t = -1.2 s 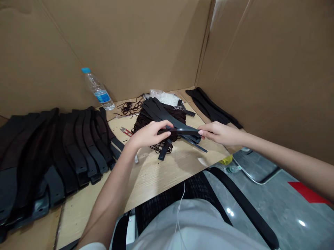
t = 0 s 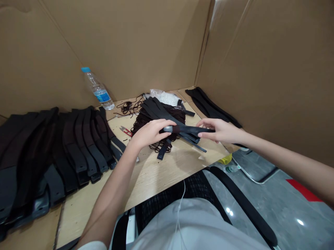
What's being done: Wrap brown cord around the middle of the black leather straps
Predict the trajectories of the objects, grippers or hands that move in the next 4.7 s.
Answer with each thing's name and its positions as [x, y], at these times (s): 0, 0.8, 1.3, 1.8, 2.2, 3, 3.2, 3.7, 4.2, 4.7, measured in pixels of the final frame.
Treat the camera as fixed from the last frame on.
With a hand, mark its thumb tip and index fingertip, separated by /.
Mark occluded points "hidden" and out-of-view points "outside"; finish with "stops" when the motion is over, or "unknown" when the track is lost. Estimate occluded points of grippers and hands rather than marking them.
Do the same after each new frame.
black strap with brown cord wrapping: [189, 130] [191, 133] [187, 135] [186, 136] [184, 133] [180, 131] [179, 132] [177, 132] [182, 135] [196, 141]
bundle of brown cord: [158, 122] [158, 122] [158, 122] [158, 122] [158, 122] [158, 122] [158, 122] [158, 122] [160, 128] [162, 129]
left hand: [169, 132]/[176, 126] [166, 132]/[167, 132] [165, 136]/[167, 133] [163, 137]/[167, 134] [166, 135]/[167, 135] [158, 138]/[158, 129] [156, 139]/[157, 130] [163, 156]/[154, 154] [164, 151]/[160, 150] [165, 150]/[162, 153]
right hand: [198, 134]/[198, 132] [197, 133]/[204, 138] [195, 137]/[195, 136] [193, 140]/[191, 136] [191, 135]/[193, 137] [193, 131]/[197, 137] [193, 130]/[197, 136] [194, 130]/[197, 135] [200, 131]/[205, 135] [208, 140]/[205, 142]

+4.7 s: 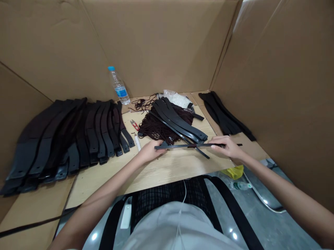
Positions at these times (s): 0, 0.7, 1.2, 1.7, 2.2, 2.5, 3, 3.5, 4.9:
black strap with brown cord wrapping: [197, 145] [192, 170] [181, 181] [183, 180] [185, 151] [176, 141] [163, 124] [164, 124] [178, 136]
bundle of brown cord: [163, 128] [165, 126] [170, 126] [174, 126] [168, 126] stops
left hand: [166, 149]/[162, 151] [168, 146]/[159, 148] [181, 148]/[174, 151] [186, 148]/[178, 150] [156, 156]/[157, 146] [144, 144]/[147, 139] [127, 140]/[124, 138] [137, 133]/[140, 122] [145, 139]/[152, 133]
right hand: [209, 146]/[207, 149] [199, 173]/[195, 167] [191, 184]/[188, 177] [195, 181]/[191, 175] [196, 154]/[193, 153] [188, 143]/[186, 146] [180, 130]/[177, 123] [178, 127]/[182, 136] [185, 140]/[186, 131]

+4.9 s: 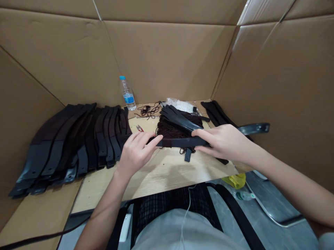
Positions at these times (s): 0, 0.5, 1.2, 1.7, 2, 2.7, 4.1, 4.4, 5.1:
black strap with brown cord wrapping: [188, 142] [187, 137] [187, 140] [190, 140] [185, 139] [181, 139] [195, 135] [195, 137] [195, 134]
bunch of unwrapped black straps: [183, 122] [183, 122] [183, 122] [183, 122] [183, 122] [183, 122] [187, 124] [188, 122] [189, 120]
left hand: [157, 143]/[163, 138] [149, 137]/[155, 134] [149, 138]/[154, 135] [160, 144]/[162, 135] [160, 143]/[159, 137] [157, 142]/[157, 134] [151, 141]/[170, 134] stops
right hand: [194, 145]/[195, 137] [195, 138]/[194, 139] [195, 138]/[196, 141] [197, 142]/[201, 139] [194, 139]/[197, 142] [191, 137]/[195, 146] [205, 148]/[203, 142] [204, 138]/[200, 132] [190, 130]/[189, 122]

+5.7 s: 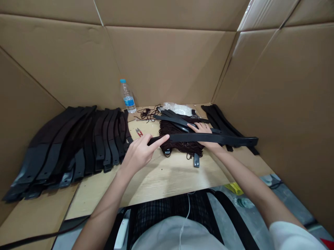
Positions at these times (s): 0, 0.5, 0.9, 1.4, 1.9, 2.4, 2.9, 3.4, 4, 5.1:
black strap with brown cord wrapping: [192, 138] [194, 136] [190, 143] [193, 143] [191, 154] [188, 147] [184, 147] [182, 145] [189, 146] [187, 148]
bunch of unwrapped black straps: [188, 123] [193, 129] stops
left hand: [150, 143]/[167, 134] [161, 143]/[165, 133] [161, 148]/[165, 139] [165, 152]/[167, 139] [160, 151]/[167, 149] [163, 151]/[166, 146] [161, 147]/[163, 143] [157, 146]/[161, 143] [163, 150]/[166, 143] [160, 146]/[165, 145]
right hand: [192, 132]/[189, 124] [241, 132]/[238, 119] [203, 147]/[202, 140] [203, 148]/[201, 140] [201, 152]/[212, 164] [197, 148]/[198, 147] [193, 147]/[196, 154] [192, 145]/[191, 147] [197, 147]/[198, 146] [195, 149]/[193, 145]

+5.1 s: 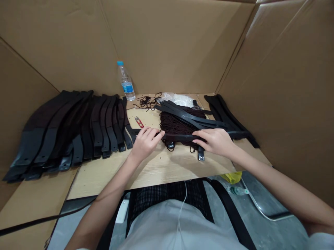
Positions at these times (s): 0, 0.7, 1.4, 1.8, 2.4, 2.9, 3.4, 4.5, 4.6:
black strap with brown cord wrapping: [186, 138] [192, 138] [185, 139] [185, 140] [182, 142] [185, 142] [183, 143] [184, 148] [183, 148]
left hand: [159, 135]/[164, 134] [167, 142]/[171, 136] [161, 138]/[164, 135] [164, 139]/[165, 136] [164, 141]/[166, 138] [163, 140]/[162, 141] [170, 150]/[167, 140] [169, 150]/[172, 140] [169, 149]/[173, 140]
right hand: [194, 139]/[193, 135] [199, 140]/[199, 136] [194, 141]/[191, 138] [195, 138]/[197, 147] [190, 144]/[193, 149] [191, 146]/[194, 145] [191, 147]/[192, 152] [192, 149]/[191, 144] [192, 149]/[191, 144]

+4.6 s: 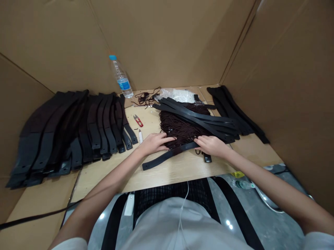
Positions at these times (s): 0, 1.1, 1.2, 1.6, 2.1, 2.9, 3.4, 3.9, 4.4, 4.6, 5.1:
black strap with brown cord wrapping: [185, 147] [178, 143] [177, 141] [180, 136] [179, 138] [176, 139] [176, 138] [172, 135] [157, 115] [159, 114] [173, 93]
bundle of brown cord: [183, 126] [183, 126] [183, 126] [183, 126] [183, 126] [183, 126] [183, 126] [183, 126] [185, 130] [184, 128] [182, 133]
bunch of unwrapped black straps: [197, 118] [197, 118] [197, 118] [197, 118] [195, 117] [198, 113] [197, 110] [196, 111] [199, 119] stops
left hand: [170, 148]/[173, 139] [164, 138]/[171, 129] [160, 133]/[164, 123] [163, 140]/[168, 132] [160, 142]/[166, 134] [156, 143]/[161, 136] [156, 142]/[160, 136] [153, 141]/[157, 134] [136, 132]/[137, 123] [133, 131]/[135, 120] [147, 122]/[148, 105]
right hand: [194, 148]/[193, 142] [181, 146]/[185, 142] [181, 143]/[185, 140] [188, 136]/[186, 132] [197, 128]/[197, 122] [201, 124]/[196, 120] [207, 115]/[204, 111] [196, 123]/[194, 115] [173, 149]/[172, 149] [172, 148]/[168, 145] [181, 92]/[186, 84]

